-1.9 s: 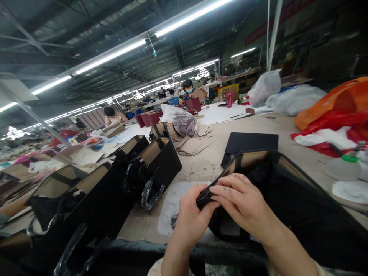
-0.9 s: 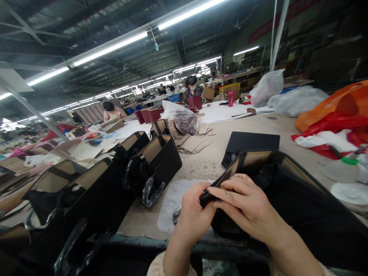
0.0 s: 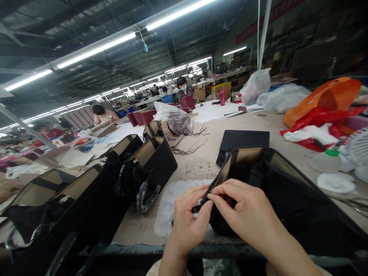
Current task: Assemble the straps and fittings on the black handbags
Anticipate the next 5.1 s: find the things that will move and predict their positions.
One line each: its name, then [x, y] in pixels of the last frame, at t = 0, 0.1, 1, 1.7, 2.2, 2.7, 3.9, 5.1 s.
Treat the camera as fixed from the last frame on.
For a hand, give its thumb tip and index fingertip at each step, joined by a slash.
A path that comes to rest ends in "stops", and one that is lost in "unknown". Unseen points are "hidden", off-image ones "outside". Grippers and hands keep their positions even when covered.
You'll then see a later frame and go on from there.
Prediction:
black handbag: [276, 203] [276, 203] [271, 198] [277, 198] [278, 199] [281, 199] [292, 203] [280, 209]
left hand: [209, 204]/[215, 191] [209, 204]/[215, 191] [203, 197]/[211, 190] [207, 196]/[212, 192] [206, 196]/[211, 195] [207, 195]/[211, 195] [221, 190]/[223, 191] [221, 182]/[210, 193]
right hand: [215, 195]/[214, 199] [216, 195]/[214, 198] [218, 194]/[216, 193] [225, 183]/[222, 180] [222, 182]/[221, 183] [222, 181]/[222, 184] [234, 174]/[234, 177] [239, 174]/[236, 170]

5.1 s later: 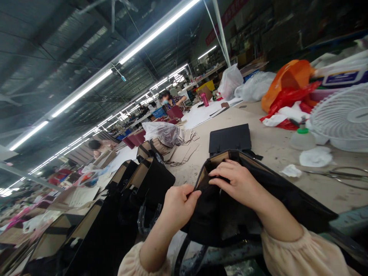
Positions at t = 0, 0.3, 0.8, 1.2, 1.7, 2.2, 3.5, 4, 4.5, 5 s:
black handbag: [247, 205] [247, 206] [250, 207] [253, 211] [249, 210] [250, 209] [242, 208] [230, 204] [238, 211] [214, 217]
left hand: [198, 192]/[190, 206] [201, 194]/[191, 207] [204, 196]/[192, 207] [205, 204]/[192, 217] [205, 187]/[198, 199] [205, 187]/[195, 200] [203, 173]/[198, 180] [200, 170]/[196, 179] [192, 178]/[191, 188] [177, 224]/[171, 251]
right hand: [211, 181]/[208, 178] [210, 176]/[210, 178] [211, 176]/[208, 172] [211, 182]/[206, 181] [209, 179]/[203, 173] [214, 173]/[207, 162] [216, 169]/[207, 153] [238, 170]/[231, 147] [277, 190]/[271, 173] [229, 172]/[227, 166]

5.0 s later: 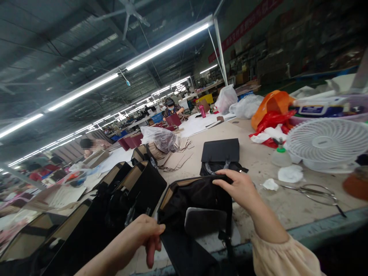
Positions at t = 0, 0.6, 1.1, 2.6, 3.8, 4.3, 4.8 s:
black handbag: [198, 219] [198, 219] [201, 217] [197, 212] [194, 209] [194, 210] [192, 210]
left hand: [165, 223]/[157, 248] [201, 192]/[196, 183] [198, 184]/[194, 188] [197, 180]/[191, 186] [188, 179]/[183, 184] stops
right hand: [215, 180]/[215, 174] [212, 180]/[211, 176] [210, 182]/[209, 178] [208, 180]/[208, 181] [202, 179]/[203, 180] [202, 180]/[203, 180] [191, 180]/[191, 170]

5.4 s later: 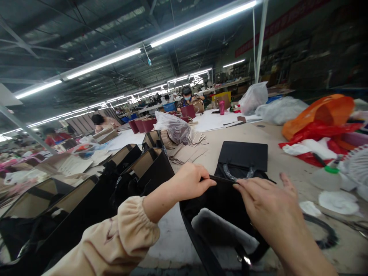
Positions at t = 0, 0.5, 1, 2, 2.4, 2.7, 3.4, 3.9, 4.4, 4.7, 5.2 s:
black handbag: [225, 222] [237, 223] [232, 222] [233, 223] [233, 223] [229, 222] [230, 231] [233, 255] [239, 251] [244, 262] [246, 264]
left hand: [216, 183]/[207, 187] [224, 178]/[213, 183] [220, 179]/[212, 184] [210, 176]/[205, 181] [210, 175]/[206, 180] [210, 175]/[207, 179] [208, 175]/[206, 179] [211, 183]/[209, 183] [209, 181]/[206, 180] [203, 216]/[201, 198] [222, 199]/[217, 191]
right hand: [237, 185]/[235, 184] [246, 185]/[242, 185] [235, 188]/[234, 174] [230, 182]/[232, 186] [230, 182]/[232, 188] [229, 185]/[228, 179] [246, 195]/[263, 204] [255, 239]/[290, 260] [214, 187]/[226, 199] [223, 189]/[236, 204] [230, 193]/[247, 208]

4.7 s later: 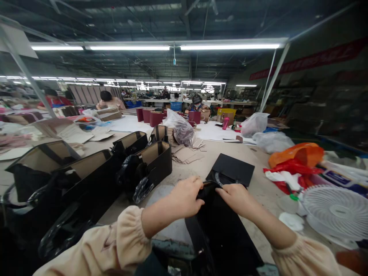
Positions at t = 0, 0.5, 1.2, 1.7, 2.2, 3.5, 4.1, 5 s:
black handbag: [221, 234] [222, 236] [222, 230] [221, 229] [223, 225] stops
left hand: [201, 201]/[202, 189] [215, 193]/[213, 188] [216, 185]/[212, 186] [216, 183]/[213, 186] [214, 195]/[211, 185] [214, 184]/[209, 186] [214, 184]/[210, 186] [212, 189]/[212, 183]
right hand: [217, 187]/[223, 200] [222, 191]/[230, 204] [222, 191]/[232, 203] [221, 187]/[228, 197] [223, 186]/[228, 194] [222, 186]/[227, 195] [221, 184]/[218, 185] [222, 182]/[223, 188]

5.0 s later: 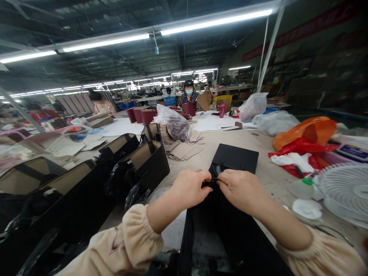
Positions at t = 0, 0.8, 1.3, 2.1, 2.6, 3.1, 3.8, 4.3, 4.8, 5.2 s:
left hand: [211, 189]/[210, 182] [209, 181]/[206, 185] [210, 180]/[205, 182] [210, 183]/[206, 176] [202, 188]/[197, 188] [198, 185]/[189, 189] [200, 181]/[192, 187] [202, 184]/[192, 186] [200, 182]/[192, 186] [207, 185]/[202, 178]

